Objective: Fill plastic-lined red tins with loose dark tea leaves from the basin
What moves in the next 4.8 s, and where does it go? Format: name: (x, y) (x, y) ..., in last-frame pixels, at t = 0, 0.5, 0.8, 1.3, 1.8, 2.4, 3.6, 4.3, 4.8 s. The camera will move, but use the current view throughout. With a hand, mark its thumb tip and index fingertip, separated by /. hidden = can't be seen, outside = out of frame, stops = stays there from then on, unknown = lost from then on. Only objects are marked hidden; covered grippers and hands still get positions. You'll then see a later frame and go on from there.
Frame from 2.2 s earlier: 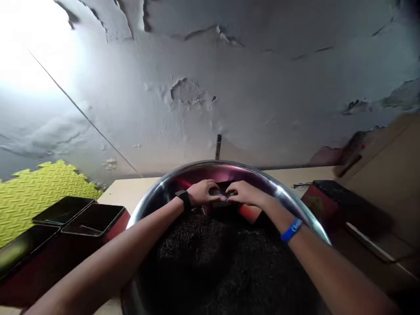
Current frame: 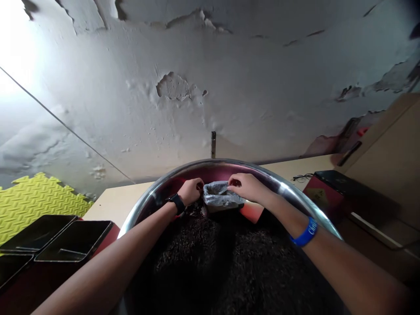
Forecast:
red rectangular tin: (222, 208) (221, 202) (220, 200) (218, 199) (220, 201) (222, 201) (222, 205) (219, 208) (215, 198)
clear plastic liner bag: (221, 194) (218, 182) (218, 180) (218, 179) (219, 184) (220, 187) (219, 190) (217, 194) (214, 181)
left hand: (201, 190)/(205, 188) (208, 200)/(206, 180) (206, 195)/(206, 184) (203, 190)/(202, 189) (207, 208)/(206, 209) (205, 179)/(205, 179) (203, 193)/(203, 191) (202, 197)/(201, 189) (192, 183)/(197, 182)
right hand: (228, 188)/(229, 187) (233, 191)/(232, 188) (232, 190)/(233, 186) (234, 186)/(234, 186) (237, 194)/(238, 193) (233, 174)/(231, 182) (232, 186)/(230, 189) (231, 199)/(230, 199) (235, 184)/(232, 183)

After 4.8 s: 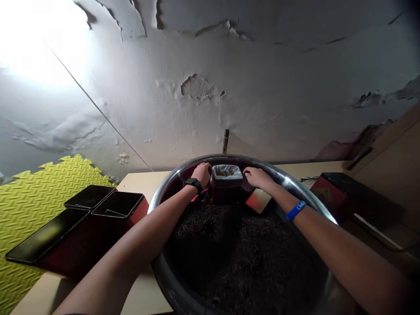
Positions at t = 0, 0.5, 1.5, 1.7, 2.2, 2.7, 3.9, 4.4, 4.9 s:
red rectangular tin: (227, 186) (230, 184) (230, 193) (230, 195) (230, 194) (229, 193) hidden (228, 197) (228, 196)
clear plastic liner bag: (227, 172) (231, 171) (229, 187) (229, 188) (230, 188) (229, 187) hidden (228, 189) (228, 189)
right hand: (245, 176)/(242, 176) (222, 185)/(223, 186) (228, 238)/(219, 232) (224, 240)/(219, 233) (226, 236)/(219, 231) (223, 232)/(220, 227) (223, 191)/(221, 191) (222, 193)/(221, 193) (218, 250)/(204, 229)

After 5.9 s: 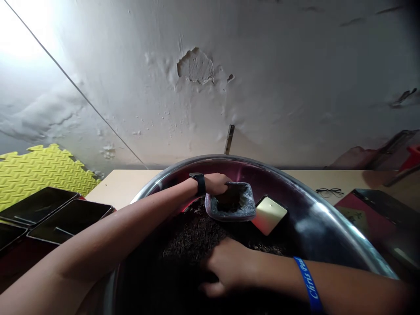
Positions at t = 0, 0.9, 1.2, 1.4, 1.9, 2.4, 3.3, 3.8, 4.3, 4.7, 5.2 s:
left hand: (227, 187)/(230, 192) (232, 194)/(235, 196) (230, 190)/(234, 194) (233, 189)/(233, 193) (241, 190)/(234, 193) (240, 190)/(234, 194) (234, 187)/(230, 192) stops
right hand: (204, 295)/(211, 274) (212, 214)/(216, 213) (214, 208)/(220, 206) (215, 206)/(223, 205) (219, 206)/(225, 204) (221, 207)/(224, 206) (212, 298)/(206, 265) outside/(214, 278) (234, 285)/(220, 276) (226, 268)/(213, 265) (222, 220)/(211, 220)

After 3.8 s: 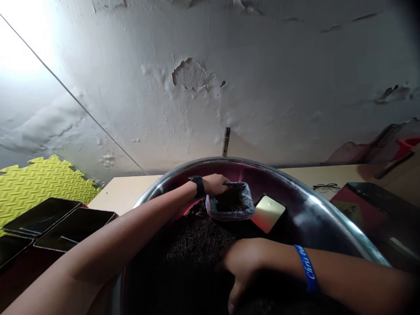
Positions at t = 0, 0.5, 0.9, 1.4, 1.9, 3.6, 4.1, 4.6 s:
right hand: outside/(217, 277) (237, 282)/(223, 274) (228, 265)/(215, 264) (222, 220)/(212, 220) (230, 201)/(222, 202) outside/(230, 300) (221, 205)/(224, 201) (223, 314)/(229, 299)

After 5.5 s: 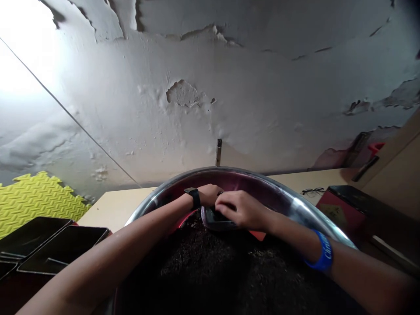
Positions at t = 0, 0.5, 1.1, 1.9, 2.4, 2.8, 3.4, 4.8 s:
right hand: (219, 215)/(215, 216) outside (219, 206)/(217, 204) (223, 304)/(214, 281) (223, 268)/(217, 267) outside/(214, 288) (214, 226)/(210, 216) (215, 218)/(215, 205)

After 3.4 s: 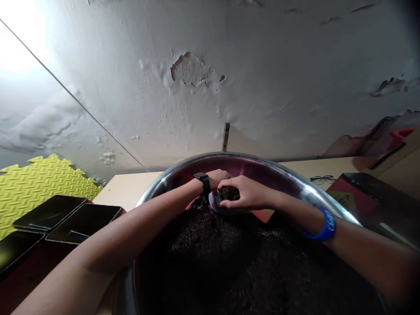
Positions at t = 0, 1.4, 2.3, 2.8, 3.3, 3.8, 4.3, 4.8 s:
right hand: (225, 207)/(220, 198) (225, 200)/(224, 188) outside (227, 202)/(225, 192) (231, 305)/(204, 275) outside (225, 203)/(223, 193) outside/(209, 288)

